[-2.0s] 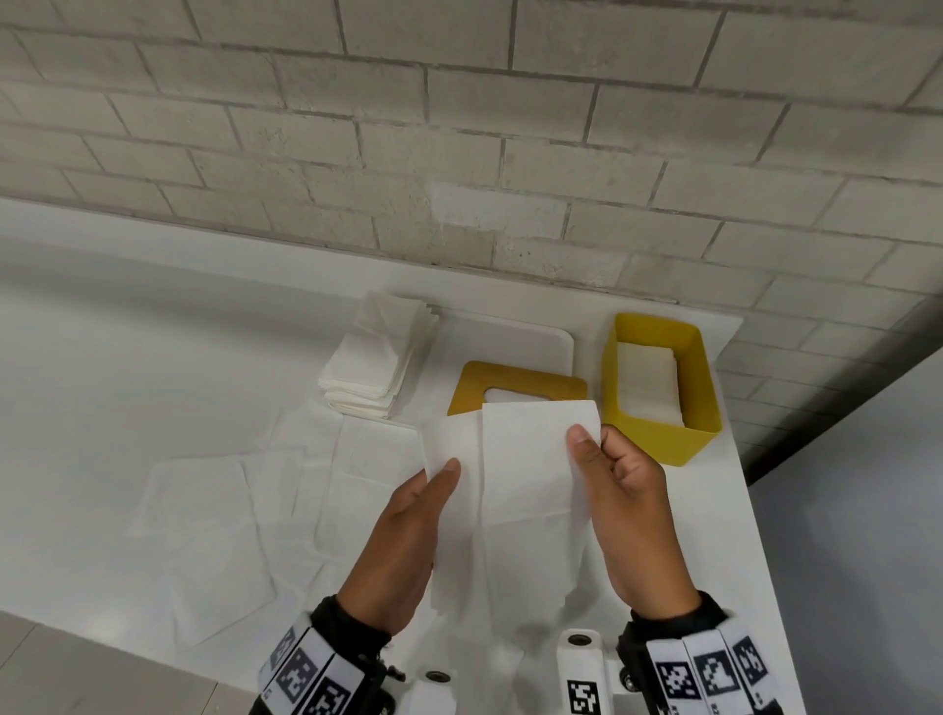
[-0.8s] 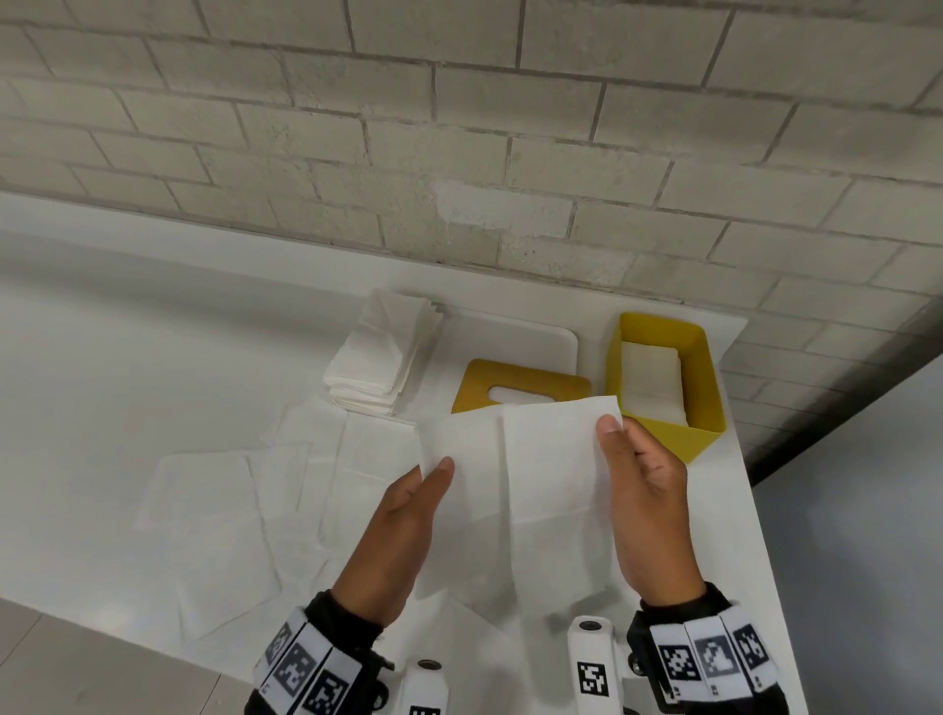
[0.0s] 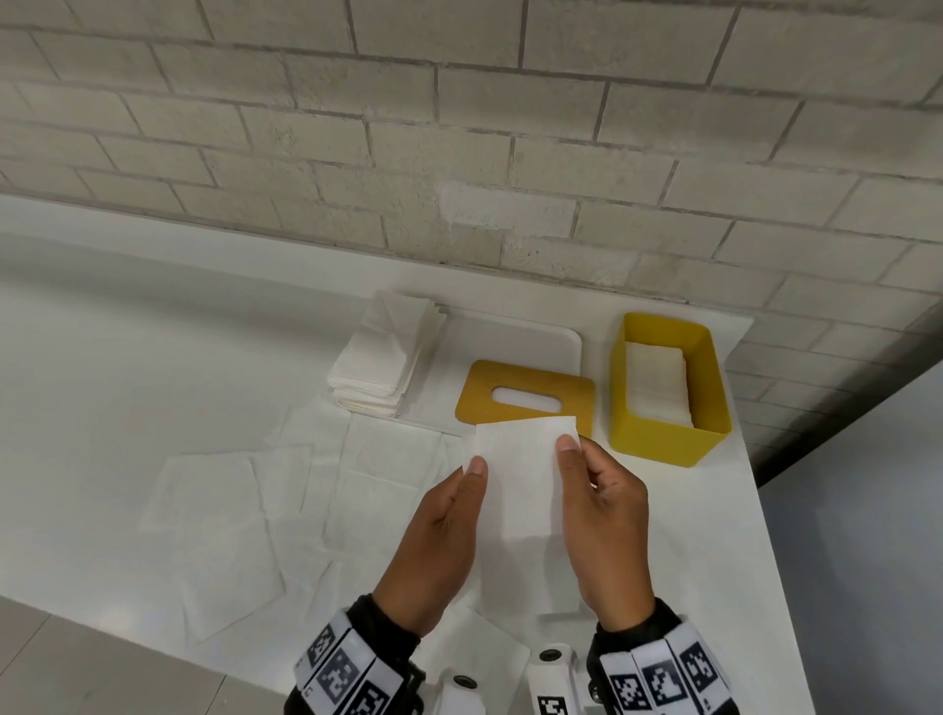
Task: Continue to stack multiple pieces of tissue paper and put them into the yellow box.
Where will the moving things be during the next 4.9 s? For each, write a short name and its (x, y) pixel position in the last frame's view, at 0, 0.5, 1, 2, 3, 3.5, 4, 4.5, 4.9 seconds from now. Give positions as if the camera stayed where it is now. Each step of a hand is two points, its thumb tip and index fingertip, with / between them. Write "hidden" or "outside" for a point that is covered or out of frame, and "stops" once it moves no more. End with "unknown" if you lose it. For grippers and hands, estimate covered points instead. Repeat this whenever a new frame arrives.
bunch of white tissues: (523, 512) (510, 508) (516, 512) (502, 498) (491, 513) (533, 448) (530, 491) (498, 456) (507, 454)
left hand: (482, 466)/(524, 470) (460, 450)/(505, 458) (479, 461)/(513, 480) (456, 495)/(446, 463) (466, 531)/(460, 466) (508, 463)/(526, 448) (506, 492)/(522, 484) (478, 451)/(495, 440) (452, 446)/(459, 428)
right hand: (564, 442)/(564, 491) (554, 448)/(551, 502) (561, 447)/(575, 505) (557, 501)/(547, 494) (534, 510)/(510, 495) (556, 449)/(540, 443) (541, 488)/(533, 476) (552, 491)/(545, 466) (562, 494)/(551, 465)

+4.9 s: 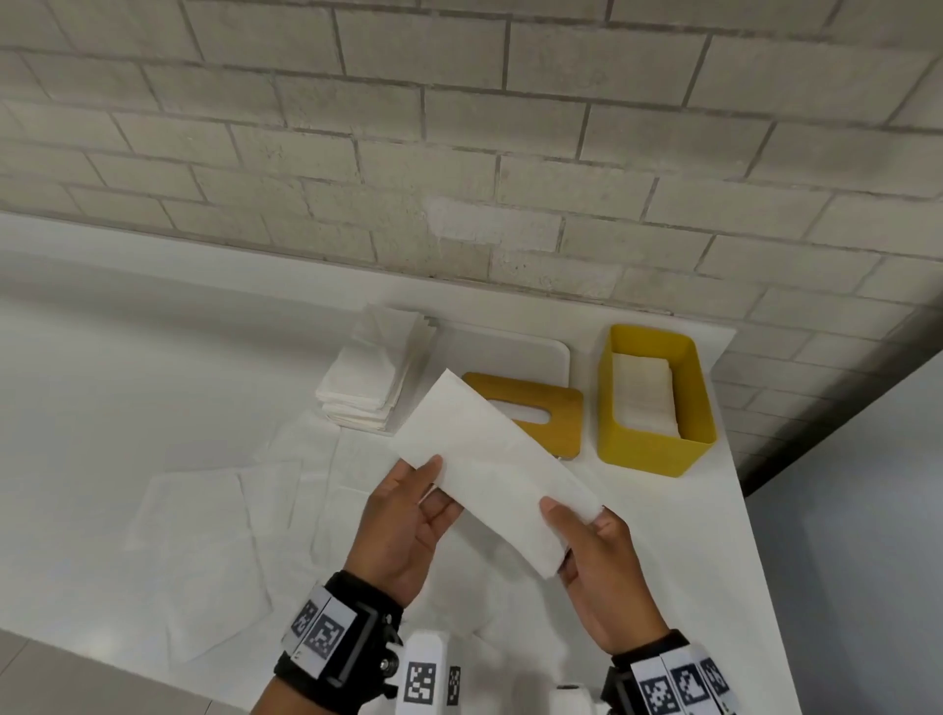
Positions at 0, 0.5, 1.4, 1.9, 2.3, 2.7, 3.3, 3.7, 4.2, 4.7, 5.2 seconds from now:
bunch of white tissues: (495, 467) (664, 402) (655, 374) (642, 375) (642, 392) stops
white tissue sheet: hidden hidden hidden hidden hidden (543, 534) (511, 528) (469, 550) (389, 595) (335, 560) (277, 579)
left hand: (439, 460)/(447, 441) (399, 533)/(414, 519) (379, 582)/(397, 562) (392, 572)/(407, 553) (401, 582)/(416, 564) (391, 595)/(407, 570) (325, 597)/(342, 573) (318, 568)/(331, 543) (378, 536)/(397, 534) (295, 496)/(361, 500) (265, 540)/(300, 519)
right hand: (549, 506)/(538, 477) (679, 444)/(688, 423) (655, 401)/(654, 386) (651, 390)/(645, 387) (550, 555)/(548, 537) (511, 534)/(549, 489) (508, 537)/(525, 503) (492, 506)/(494, 497) (405, 552)/(405, 537) (304, 579)/(327, 519) (312, 522)/(295, 511)

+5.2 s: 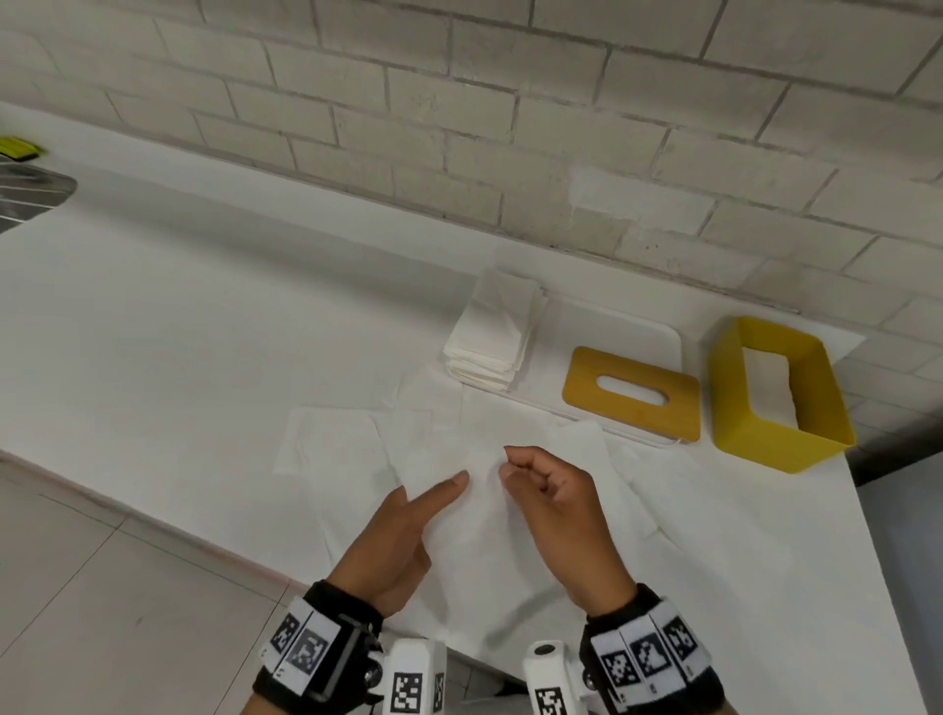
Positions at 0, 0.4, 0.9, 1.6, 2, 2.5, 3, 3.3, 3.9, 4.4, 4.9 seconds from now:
white tissue sheet: (474, 516) (420, 483) (412, 471) (493, 479) (494, 482) (392, 462) (391, 483) (374, 494) (443, 462) (453, 482) (423, 485)
white tissue sheet: hidden (530, 477) (502, 509) hidden hidden hidden hidden hidden hidden hidden hidden
white tissue sheet: hidden hidden hidden hidden hidden (504, 475) (492, 461) (525, 516) (546, 433) (521, 478) (522, 521)
left hand: (463, 478)/(481, 464) (416, 473)/(427, 460) (390, 457)/(409, 444) (437, 411)/(498, 414) (466, 438)/(499, 438) (363, 441)/(384, 434) (362, 460)/(386, 453) (339, 467)/(364, 456) (419, 442)/(445, 437) (465, 436)/(495, 430) (456, 424)/(506, 423)
right hand: (506, 468)/(494, 456) (511, 436)/(555, 422) (543, 445)/(544, 439) (522, 448)/(560, 489) (524, 455)/(551, 494) (549, 485)/(571, 467) (493, 452)/(526, 427) (538, 501)/(568, 466) (572, 453)/(585, 386) (554, 453)/(562, 405) (544, 449)/(566, 401)

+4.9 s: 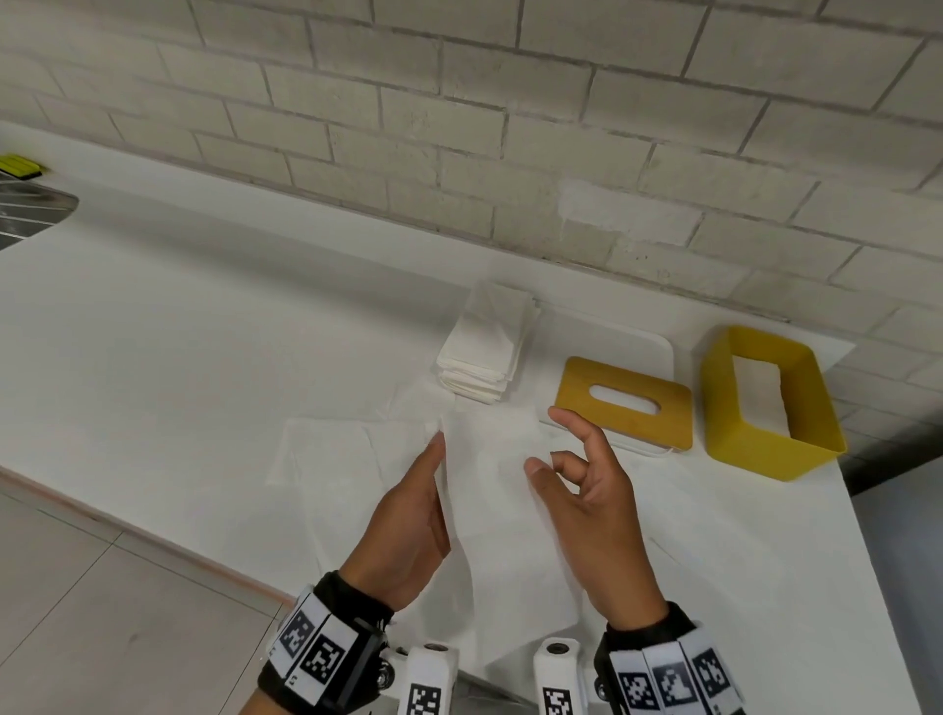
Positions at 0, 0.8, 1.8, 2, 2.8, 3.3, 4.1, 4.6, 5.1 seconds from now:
white tissue sheet: (411, 495) (369, 499) (429, 502) (489, 508) (510, 508) (516, 461) (525, 495) (513, 491) (546, 432)
white tissue sheet: hidden (561, 562) (505, 502) hidden hidden hidden hidden hidden hidden
left hand: (443, 434)/(494, 433) (336, 476)/(359, 470) (421, 460)/(458, 454) (428, 444)/(475, 441) (478, 454)/(507, 449) (487, 437)/(514, 424) (485, 495)/(496, 464) (482, 489)/(494, 456) (513, 450)/(513, 407)
right hand: (531, 458)/(553, 411) (552, 584)/(568, 531) (526, 482)/(509, 446) (529, 487)/(513, 459) (542, 487)/(532, 459) (540, 503)/(536, 466) (566, 504)/(549, 490) (548, 492)/(528, 473) (556, 438)/(547, 416)

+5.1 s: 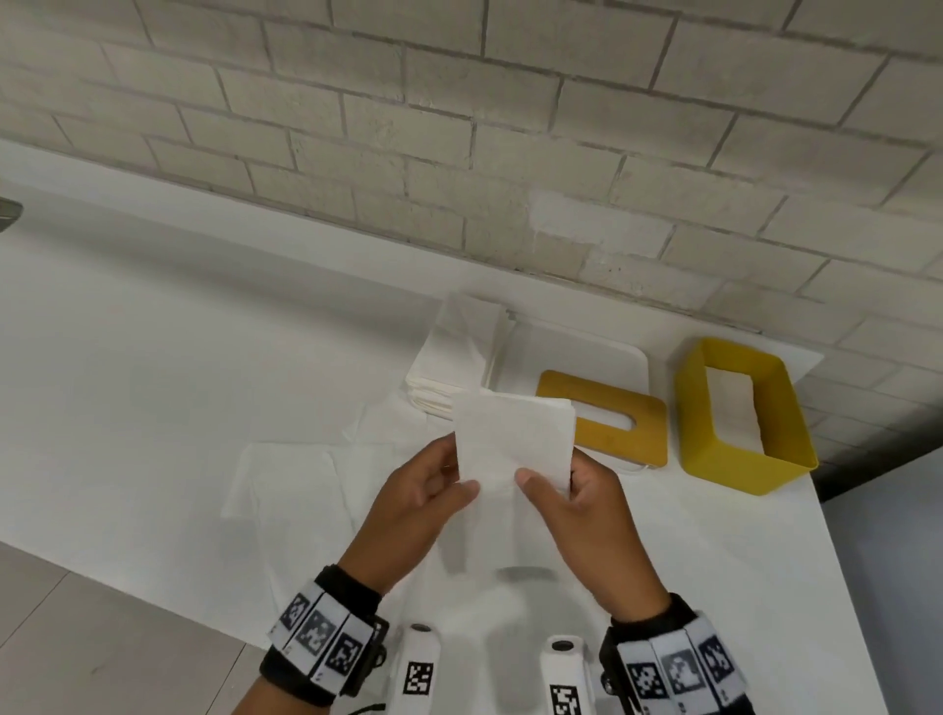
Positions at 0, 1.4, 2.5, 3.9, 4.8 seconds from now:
white tissue sheet: (513, 464) (533, 486) (773, 408) (736, 409) (736, 409)
white tissue sheet: hidden hidden hidden (673, 520) (664, 558)
left hand: (479, 484)/(479, 436) (503, 481)/(513, 461) (459, 566)/(469, 551) (462, 571)/(469, 554) (387, 560)/(403, 542)
right hand: (524, 470)/(514, 447) (586, 543)/(577, 518) (777, 441)/(769, 429) (623, 559)/(618, 534) (643, 565)/(680, 540)

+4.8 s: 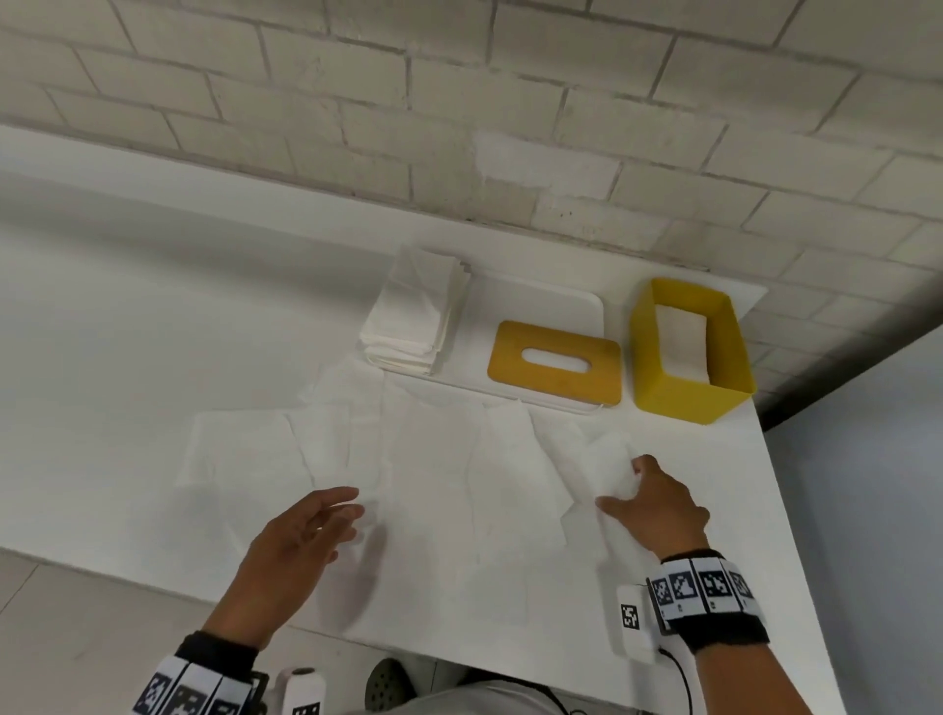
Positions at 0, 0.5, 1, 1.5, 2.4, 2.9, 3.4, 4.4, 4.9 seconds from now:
white tissue sheet: (616, 486) (611, 496) (515, 497) (470, 482) (439, 476) (436, 478) (426, 471) (460, 500) (385, 478)
white tissue sheet: hidden hidden (637, 504) (637, 504) (629, 497) (596, 493) (473, 508) hidden hidden
left hand: (345, 509)/(360, 491) (420, 485)/(440, 465) (483, 462)/(488, 468) (435, 413)/(418, 450) (413, 438)/(421, 440) (421, 439)/(432, 446) (430, 447)/(464, 451) (432, 449)/(461, 452) (351, 446)/(379, 444)
right hand: (598, 495)/(632, 470) (610, 477)/(617, 470) (515, 488)/(512, 458) (485, 498)/(483, 459) (617, 517)/(653, 502) (595, 474)/(610, 426) (486, 471)/(536, 404) (479, 461)/(503, 414) (542, 485)/(558, 464)

